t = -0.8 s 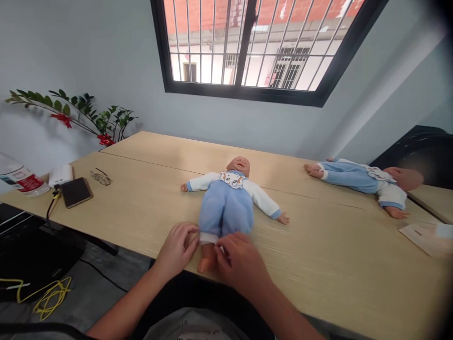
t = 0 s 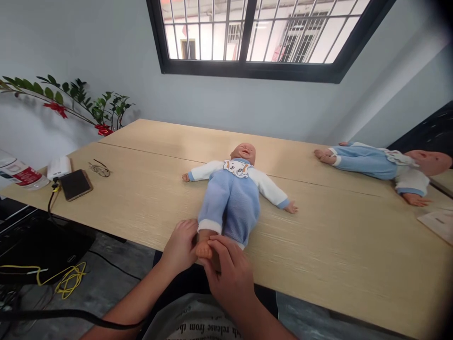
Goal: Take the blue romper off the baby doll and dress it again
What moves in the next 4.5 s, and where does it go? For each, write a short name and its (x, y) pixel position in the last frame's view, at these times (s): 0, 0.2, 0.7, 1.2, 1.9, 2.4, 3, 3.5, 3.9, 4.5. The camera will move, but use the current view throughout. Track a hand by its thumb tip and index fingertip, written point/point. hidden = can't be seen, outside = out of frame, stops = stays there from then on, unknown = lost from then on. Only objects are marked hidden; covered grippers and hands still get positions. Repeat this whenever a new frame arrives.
baby doll in blue and white romper: (233, 194) (234, 190) (236, 190) (235, 188) (235, 188) (235, 190) (237, 186) (239, 184) (240, 187) (239, 188)
left hand: (205, 238)/(204, 237) (205, 238)/(205, 237) (206, 184)/(208, 181) (213, 170)/(214, 171) (216, 177)/(218, 182) (218, 175)/(218, 175) (221, 177)/(224, 179) (217, 173)/(228, 178) (217, 174)/(225, 177) (213, 175)/(210, 170)
right hand: (208, 254)/(209, 242) (203, 253)/(206, 243) (242, 222)/(234, 217) (263, 189)/(260, 192) (258, 195)/(255, 197) (271, 196)/(271, 183) (261, 187)/(256, 181) (264, 185)/(259, 182) (261, 190)/(259, 183) (272, 188)/(271, 186)

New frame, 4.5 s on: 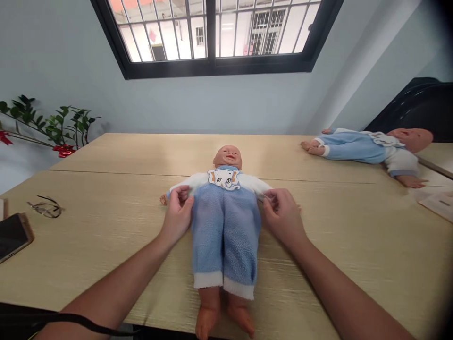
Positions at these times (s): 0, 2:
baby doll in blue and white romper: (225, 208) (218, 201)
left hand: (191, 194)/(189, 187) (199, 165)/(197, 167)
right hand: (265, 199)/(263, 195) (229, 276)/(220, 284)

